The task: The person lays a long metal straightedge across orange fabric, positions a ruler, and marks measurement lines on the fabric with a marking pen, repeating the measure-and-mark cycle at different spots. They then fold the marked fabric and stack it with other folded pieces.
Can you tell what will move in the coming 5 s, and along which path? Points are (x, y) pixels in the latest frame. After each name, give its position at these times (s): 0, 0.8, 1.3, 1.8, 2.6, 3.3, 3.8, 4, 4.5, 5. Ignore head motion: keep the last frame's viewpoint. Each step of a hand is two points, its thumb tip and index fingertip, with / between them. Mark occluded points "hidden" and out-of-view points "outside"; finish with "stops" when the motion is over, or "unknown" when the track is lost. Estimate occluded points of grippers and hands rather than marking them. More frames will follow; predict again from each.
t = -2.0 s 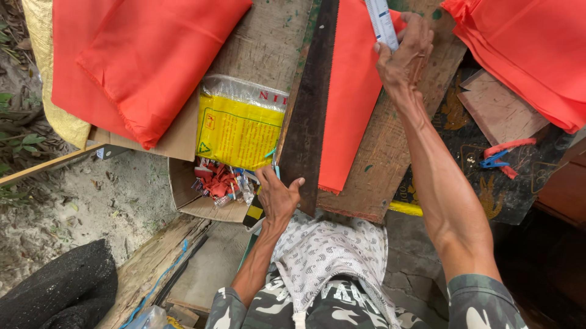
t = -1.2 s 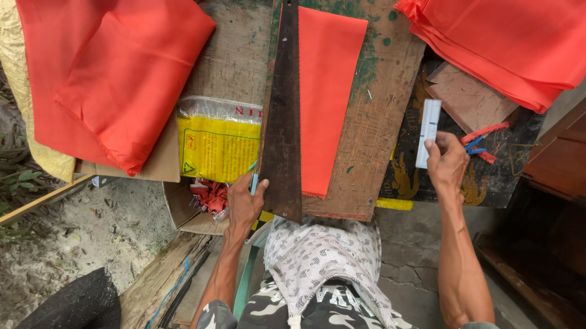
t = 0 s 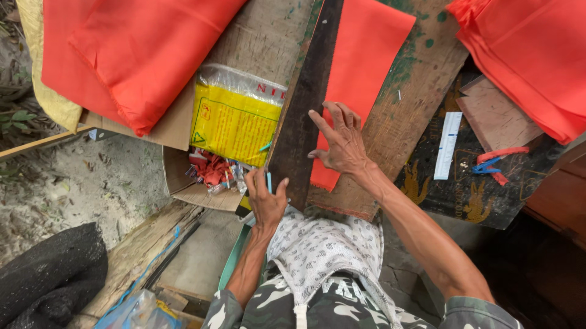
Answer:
small white ruler: (448, 145) (448, 145) (448, 145) (448, 145) (452, 139) (463, 191) (470, 192) stops
long dark metal saw-blade straightedge: (309, 102) (294, 103) (291, 95) (223, 70) (220, 76) stops
light blue utility knife: (269, 183) (262, 129) (247, 113) (192, 85) (240, 93) stops
orange fabric strip: (355, 90) (348, 89) (347, 83) (342, 87) (347, 110) stops
orange fabric strip: (536, 55) (536, 55) (536, 55) (536, 55) (536, 55) (536, 55) (536, 55) outside outside outside
left hand: (287, 178)/(266, 166) (278, 133)/(267, 128) (264, 113)/(257, 107) (212, 91)/(204, 84) (297, 61)/(293, 52) (358, 146)/(362, 137) (499, 9)/outside outside outside outside
right hand: (313, 155)/(314, 113) (300, 158)/(316, 104) (295, 154)/(308, 102) (309, 142)/(319, 103) (450, 151)/(464, 145) (463, 193)/(481, 189) (518, 78)/(528, 73) (531, 13)/(551, 6) (527, 5)/outside outside

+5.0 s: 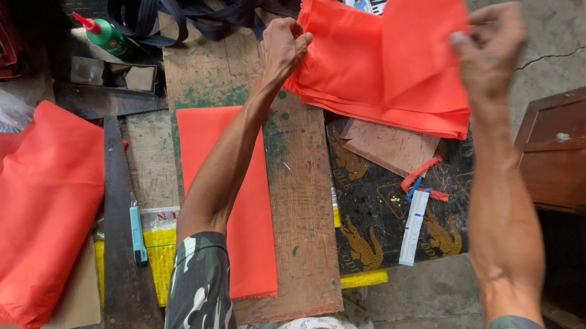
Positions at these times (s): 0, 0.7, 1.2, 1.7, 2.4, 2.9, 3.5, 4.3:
orange fabric strip: (245, 203) (245, 203) (245, 203) (225, 200) (222, 214) (272, 191) (269, 185) (261, 192)
orange fabric strip: (403, 55) (440, 69) (390, 72) (369, 95) stops
left hand: (309, 33)/(302, 37) (304, 32)/(302, 39) (292, 33)/(282, 41) (184, 250)/(176, 238) (177, 209)/(122, 177) (183, 236)/(193, 207) (172, 224)/(176, 215) (171, 217)/(177, 229)
right hand: (458, 43)/(472, 24) (522, 76)/(533, 60) (458, 120)/(466, 103) (239, 127)/(232, 104) (214, 161)/(218, 143) (335, 181)/(339, 149) (185, 247)/(190, 225) (202, 227)/(203, 203)

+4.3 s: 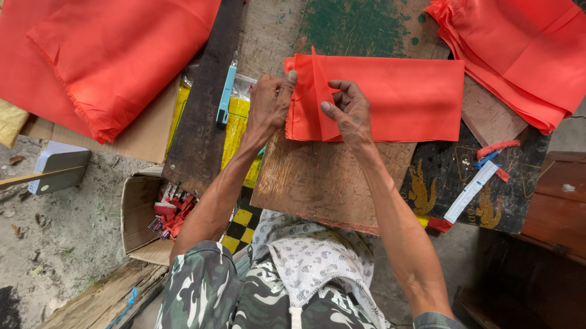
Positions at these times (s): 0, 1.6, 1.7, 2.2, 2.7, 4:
orange fabric strip: (377, 99) (379, 97) (383, 98) (420, 101) (446, 99) (476, 93)
left hand: (299, 81)/(290, 99) (299, 77)/(283, 75) (300, 76)/(286, 74) (296, 78)/(290, 81) (295, 30)/(292, 25) (325, 10)/(322, 4)
right hand: (322, 104)/(330, 82) (450, 90)/(470, 66) (466, 91)/(488, 67) (550, 112)/(580, 91) unknown

